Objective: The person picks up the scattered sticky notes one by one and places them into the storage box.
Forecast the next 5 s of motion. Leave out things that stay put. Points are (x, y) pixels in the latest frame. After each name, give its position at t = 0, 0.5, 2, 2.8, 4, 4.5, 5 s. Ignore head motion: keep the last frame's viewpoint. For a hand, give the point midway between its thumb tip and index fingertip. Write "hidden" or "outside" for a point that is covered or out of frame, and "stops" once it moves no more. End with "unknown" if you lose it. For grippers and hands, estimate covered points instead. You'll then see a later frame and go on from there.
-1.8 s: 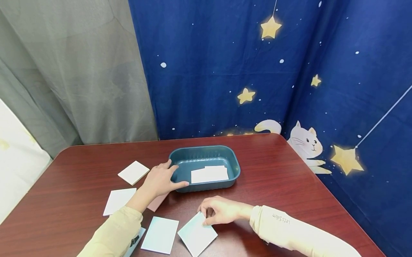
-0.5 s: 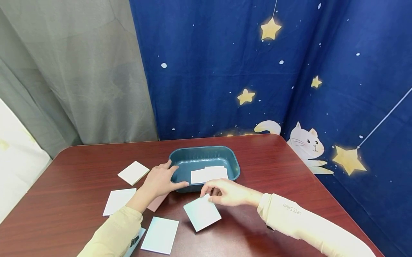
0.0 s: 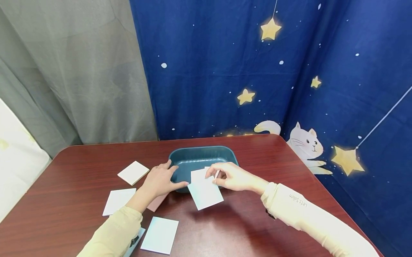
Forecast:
light blue sticky note pad: (205, 193) (212, 177) (207, 170) (204, 175) (199, 179) stops
right hand: (205, 181) (213, 166) (209, 161) (206, 165) (207, 169) (214, 163) (223, 167)

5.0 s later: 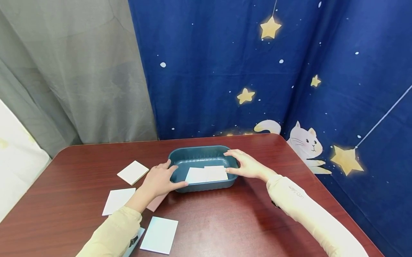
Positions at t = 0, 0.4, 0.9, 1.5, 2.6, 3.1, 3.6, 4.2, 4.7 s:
left hand: (177, 176) (178, 176) (178, 177) (170, 197) (165, 225) (167, 226) (173, 229) (173, 232) (172, 232)

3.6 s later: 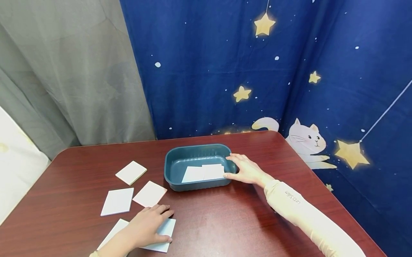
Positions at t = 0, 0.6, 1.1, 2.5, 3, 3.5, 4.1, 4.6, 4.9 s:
light blue sticky note pad: (158, 234) (159, 240) (159, 239) (159, 244) (159, 240) (159, 221) (165, 193) (170, 177) (173, 171)
left hand: (169, 227) (170, 231) (168, 231) (161, 233) (159, 229) (158, 211) (164, 183) (167, 167) (171, 161)

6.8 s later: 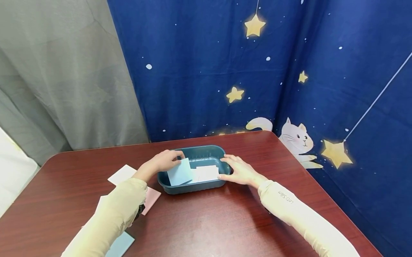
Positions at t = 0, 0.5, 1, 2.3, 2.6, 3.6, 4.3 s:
light blue sticky note pad: (117, 245) (117, 245) (117, 245) (117, 245) (117, 245) (117, 245) (107, 248)
left hand: (178, 162) (179, 165) (177, 167) (165, 174) (147, 187) (124, 227) (118, 242)

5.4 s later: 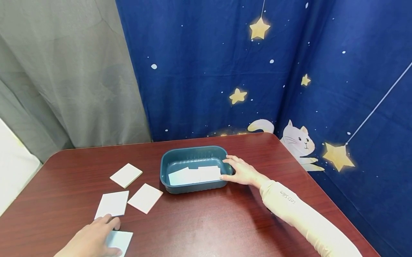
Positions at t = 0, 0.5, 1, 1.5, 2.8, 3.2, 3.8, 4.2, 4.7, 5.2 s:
light blue sticky note pad: (114, 246) (111, 250) (111, 253) (110, 252) (118, 223) (123, 203) (136, 185) (150, 175) (166, 167) (172, 165)
left hand: (114, 245) (111, 247) (108, 250) (107, 251) (116, 210) (119, 192) (134, 173) (146, 163) (163, 155) (169, 154)

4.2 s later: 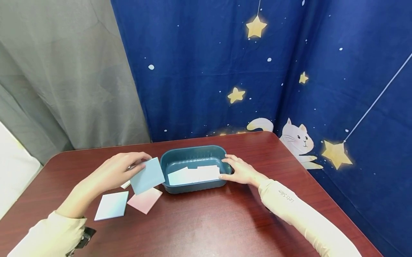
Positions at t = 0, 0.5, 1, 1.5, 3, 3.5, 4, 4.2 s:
light blue sticky note pad: (147, 176) (164, 167) (170, 166) (175, 165) (181, 171) (180, 174) stops
left hand: (144, 164) (161, 156) (167, 154) (171, 154) (178, 162) (180, 166) stops

